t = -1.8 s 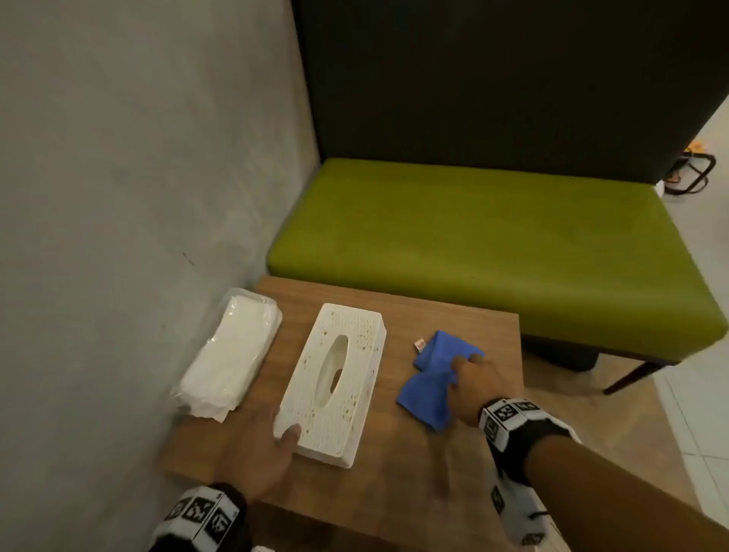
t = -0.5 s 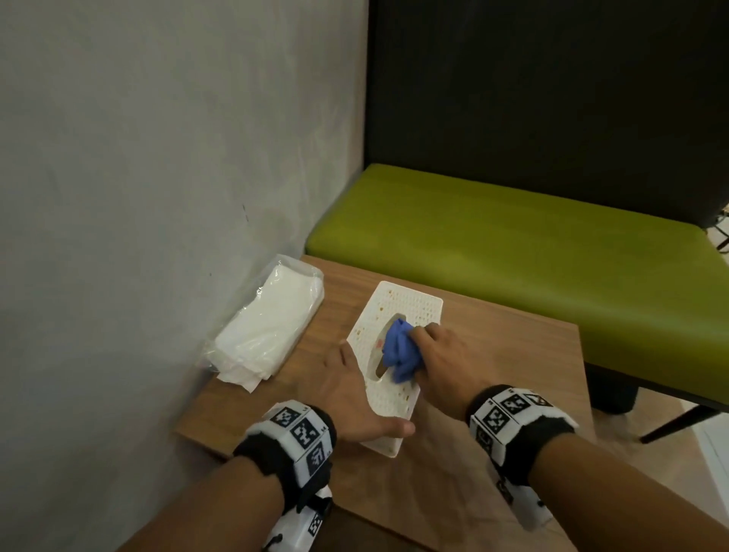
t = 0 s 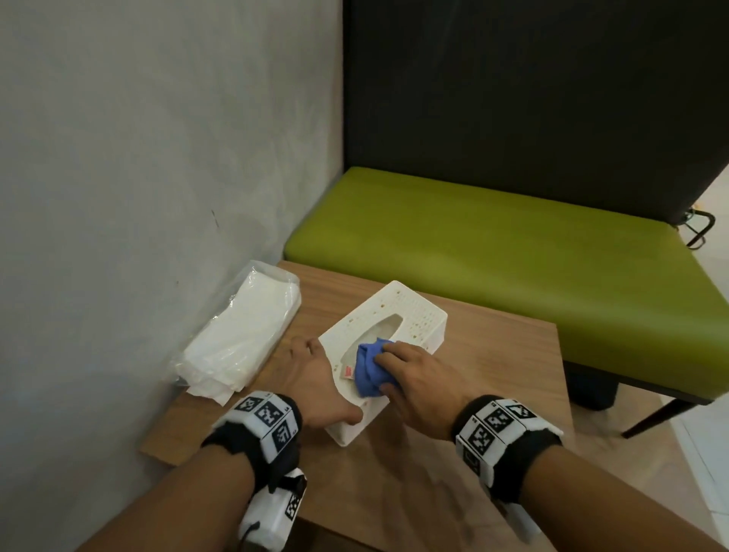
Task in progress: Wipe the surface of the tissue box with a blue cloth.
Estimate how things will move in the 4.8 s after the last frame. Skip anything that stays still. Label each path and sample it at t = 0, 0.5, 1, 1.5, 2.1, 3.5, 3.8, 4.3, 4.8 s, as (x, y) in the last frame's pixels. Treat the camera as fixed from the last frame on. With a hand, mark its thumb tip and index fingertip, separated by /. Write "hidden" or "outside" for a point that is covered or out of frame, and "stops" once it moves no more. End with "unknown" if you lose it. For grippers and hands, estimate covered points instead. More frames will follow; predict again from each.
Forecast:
white plastic tissue box: (382, 353) (391, 353) (387, 359) (375, 360) (381, 363) (388, 357) (389, 367) (401, 392) (400, 400)
blue cloth: (371, 366) (372, 369) (433, 309) (400, 306) (379, 320) (406, 313) (364, 327) (381, 320) (379, 316)
left hand: (362, 417)/(319, 342) (357, 410)/(331, 328) (353, 415)/(336, 331) (341, 408)/(329, 331) (339, 410)/(331, 333) (370, 357)/(310, 336) (361, 367)/(342, 347) (367, 356)/(349, 347) (368, 352)/(357, 344)
right hand: (381, 385)/(380, 373) (385, 394)/(368, 371) (441, 318)/(436, 314) (404, 321)/(400, 311) (390, 335)/(381, 332) (425, 323)/(416, 328) (386, 338)/(377, 344) (393, 324)/(385, 315) (395, 324)/(387, 327)

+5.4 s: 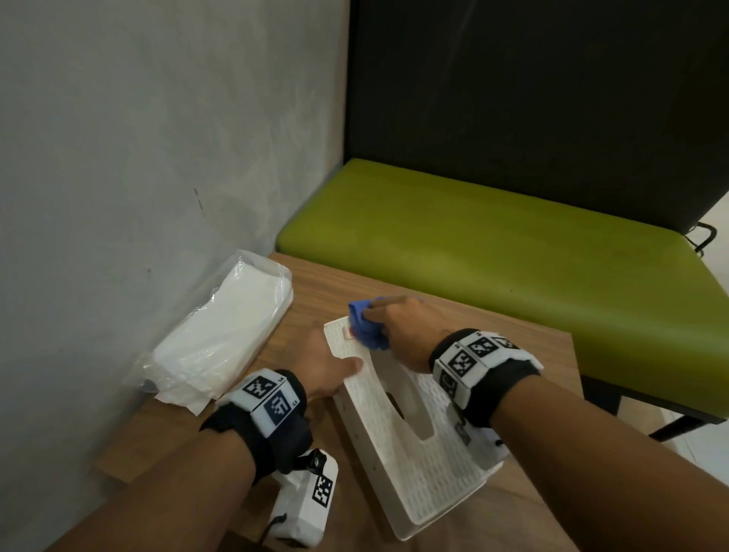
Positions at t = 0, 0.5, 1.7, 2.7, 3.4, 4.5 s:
white plastic tissue box: (408, 419) (406, 424) (392, 428) (411, 354) (417, 334) (416, 338)
flat white box lid with holes: hidden hidden hidden (410, 387) (413, 359) (415, 365)
blue cloth: (366, 324) (339, 331) (417, 346) (419, 287) (408, 298) (385, 296)
left hand: (365, 364)/(358, 346) (358, 362)/(347, 365) (346, 383)/(338, 338) (352, 365)/(349, 309) (332, 362)/(327, 329) (341, 370)/(339, 319)
right hand: (389, 335)/(378, 336) (363, 342)/(347, 341) (394, 386)/(416, 361) (432, 295)/(430, 294) (413, 307)/(412, 298) (392, 314)/(383, 302)

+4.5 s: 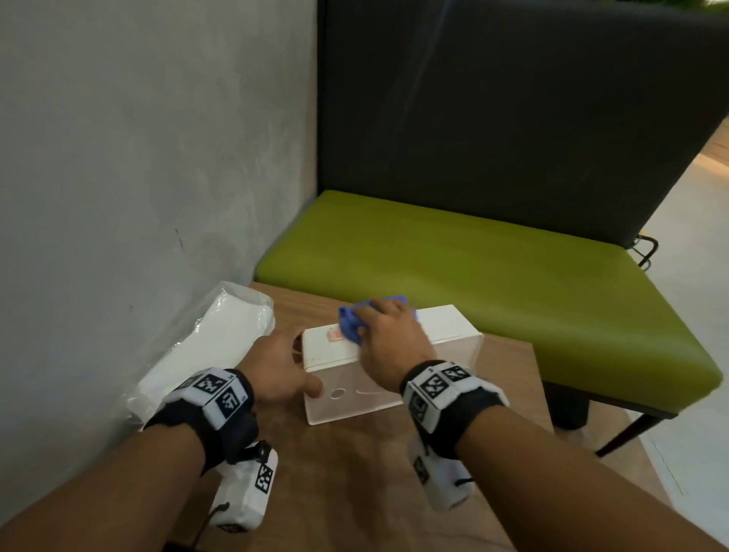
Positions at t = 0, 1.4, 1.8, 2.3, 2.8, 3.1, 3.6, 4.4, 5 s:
white plastic tissue box: (390, 356) (376, 361) (381, 361) (367, 307) (356, 327) (356, 335) (359, 338) (370, 326) (369, 362)
flat white box lid with holes: (390, 381) (380, 385) (385, 385) (384, 328) (364, 348) (368, 348) (374, 350) (387, 344) (373, 384)
blue cloth: (359, 319) (431, 313) (438, 312) (398, 255) (368, 241) (345, 244) (365, 240) (412, 236) (392, 316)
left hand: (321, 392)/(318, 343) (320, 390)/(315, 343) (320, 421)/(313, 344) (342, 314)/(332, 260) (361, 315)/(306, 233) (356, 333)/(333, 285) (367, 327)/(348, 281) (335, 392)/(328, 336) (339, 381)/(331, 350)
right hand: (366, 335)/(358, 324) (434, 318)/(427, 314) (449, 320)/(441, 306) (410, 259)/(398, 266) (382, 241)/(366, 236) (360, 244)/(344, 239) (382, 242)/(369, 241) (408, 233)/(414, 251) (400, 319)/(395, 322)

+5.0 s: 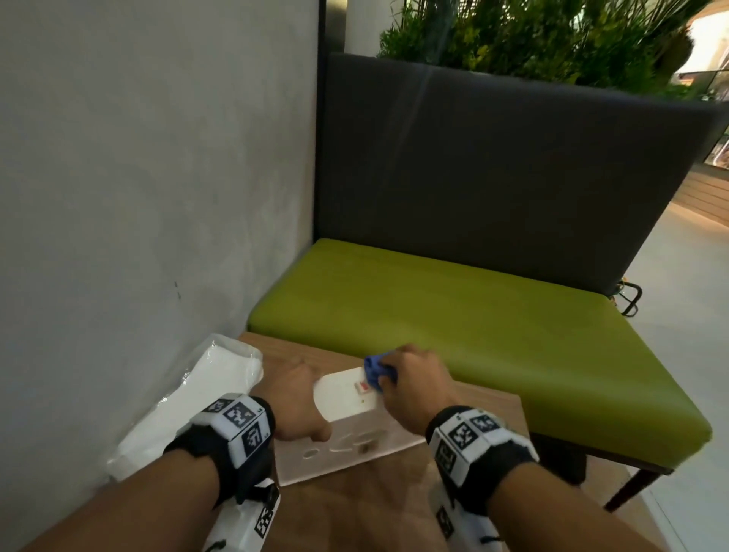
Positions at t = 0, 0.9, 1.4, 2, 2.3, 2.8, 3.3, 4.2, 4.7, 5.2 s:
white plastic tissue box: (355, 418) (373, 410) (373, 409) (372, 410) (371, 410) (364, 408) (374, 407) (364, 410) (359, 409) (367, 411)
flat white box lid with holes: (359, 440) (370, 435) (373, 433) (371, 435) (368, 436) (370, 434) (376, 430) (366, 402) stops
blue cloth: (378, 370) (383, 363) (383, 371) (378, 370) (383, 367) (420, 358) (341, 377) (321, 400) (434, 377) (352, 365)
left hand: (325, 437)/(318, 405) (319, 430)/(310, 384) (323, 431)/(304, 376) (318, 435)/(305, 381) (316, 435)/(304, 381) (319, 433)/(305, 379) (313, 444)/(307, 394) (292, 364)/(293, 394) (298, 363)/(301, 388) (299, 362)/(301, 390)
right hand: (386, 374)/(381, 376) (381, 370)/(377, 374) (391, 389)/(382, 386) (386, 384)/(377, 383) (386, 384)/(377, 381) (430, 367)/(422, 367) (351, 387)/(339, 376) (327, 431)/(318, 409) (440, 386)/(443, 374) (363, 376)/(357, 359)

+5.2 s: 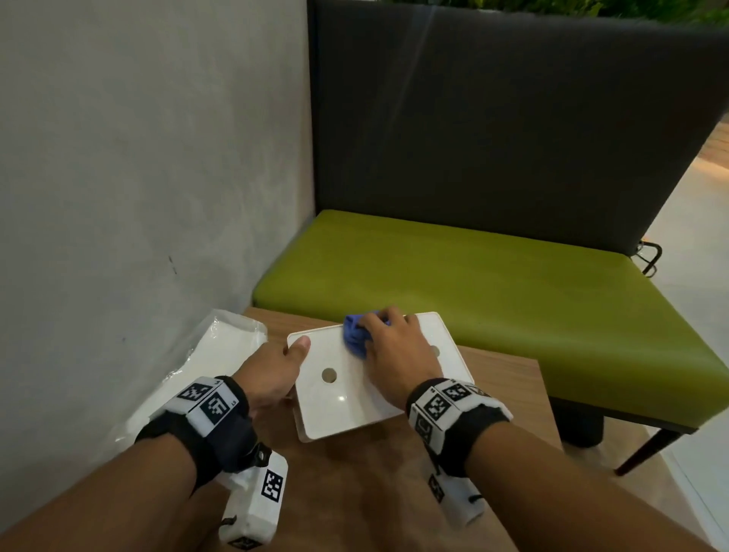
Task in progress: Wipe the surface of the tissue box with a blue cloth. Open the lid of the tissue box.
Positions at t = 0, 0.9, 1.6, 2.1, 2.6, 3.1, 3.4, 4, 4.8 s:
white plastic tissue box: (378, 381) (368, 347) (364, 345) (349, 349) (349, 360) (347, 365) (347, 367) (338, 362) (338, 354)
flat white box lid with holes: (380, 371) (387, 343) (384, 338) (365, 327) (361, 334) (358, 336) (358, 340) (359, 348) (358, 337)
blue cloth: (359, 333) (450, 449) (469, 469) (499, 500) stops
left hand: (304, 333)/(308, 363) (337, 288)/(316, 296) (304, 326)/(307, 322) (375, 400)/(307, 260) (348, 395)/(321, 263) (343, 403)/(323, 270) (341, 405)/(323, 271) (335, 415)/(318, 276) (362, 405)/(333, 267)
right hand: (371, 345)/(365, 328) (441, 386)/(444, 381) (324, 362)/(347, 344) (328, 318)/(361, 336) (318, 328)/(359, 338) (312, 326)/(362, 341) (314, 326)/(364, 348) (317, 341)/(356, 348) (344, 338)/(361, 343)

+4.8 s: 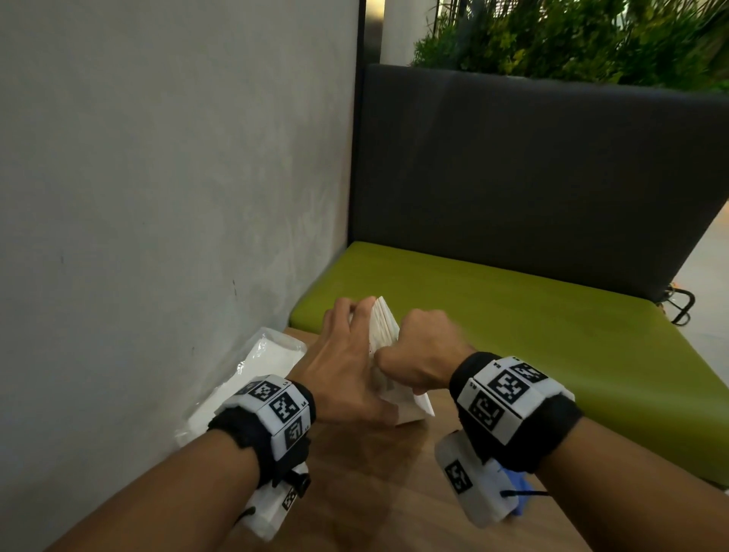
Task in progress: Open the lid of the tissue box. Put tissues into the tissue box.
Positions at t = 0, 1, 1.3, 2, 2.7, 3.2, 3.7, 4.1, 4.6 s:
white plastic tissue box: (382, 373) (384, 372) (386, 370) (383, 382) (365, 382) (374, 411) stops
flat white box lid with holes: (401, 360) (399, 352) (401, 352) (448, 347) (455, 382) (449, 427) stops
tissues in clear plastic wrap: (243, 378) (243, 378) (243, 378) (243, 378) (243, 378) (243, 378) (264, 368) (246, 389) (262, 350)
left hand: (399, 418)/(379, 300) (411, 412)/(384, 296) (414, 414)/(389, 298) (387, 420)/(366, 317) (402, 446)/(341, 407) (412, 499)/(347, 457) (273, 375)/(261, 363) (240, 425)/(208, 405) (257, 385)/(260, 385)
right hand: (387, 360)/(401, 365) (391, 330)/(401, 318) (386, 337)/(392, 311) (458, 300)/(462, 299) (486, 405)/(499, 375) (479, 473)/(494, 448) (391, 367)/(392, 376) (304, 396)/(305, 410) (283, 407)/(283, 399)

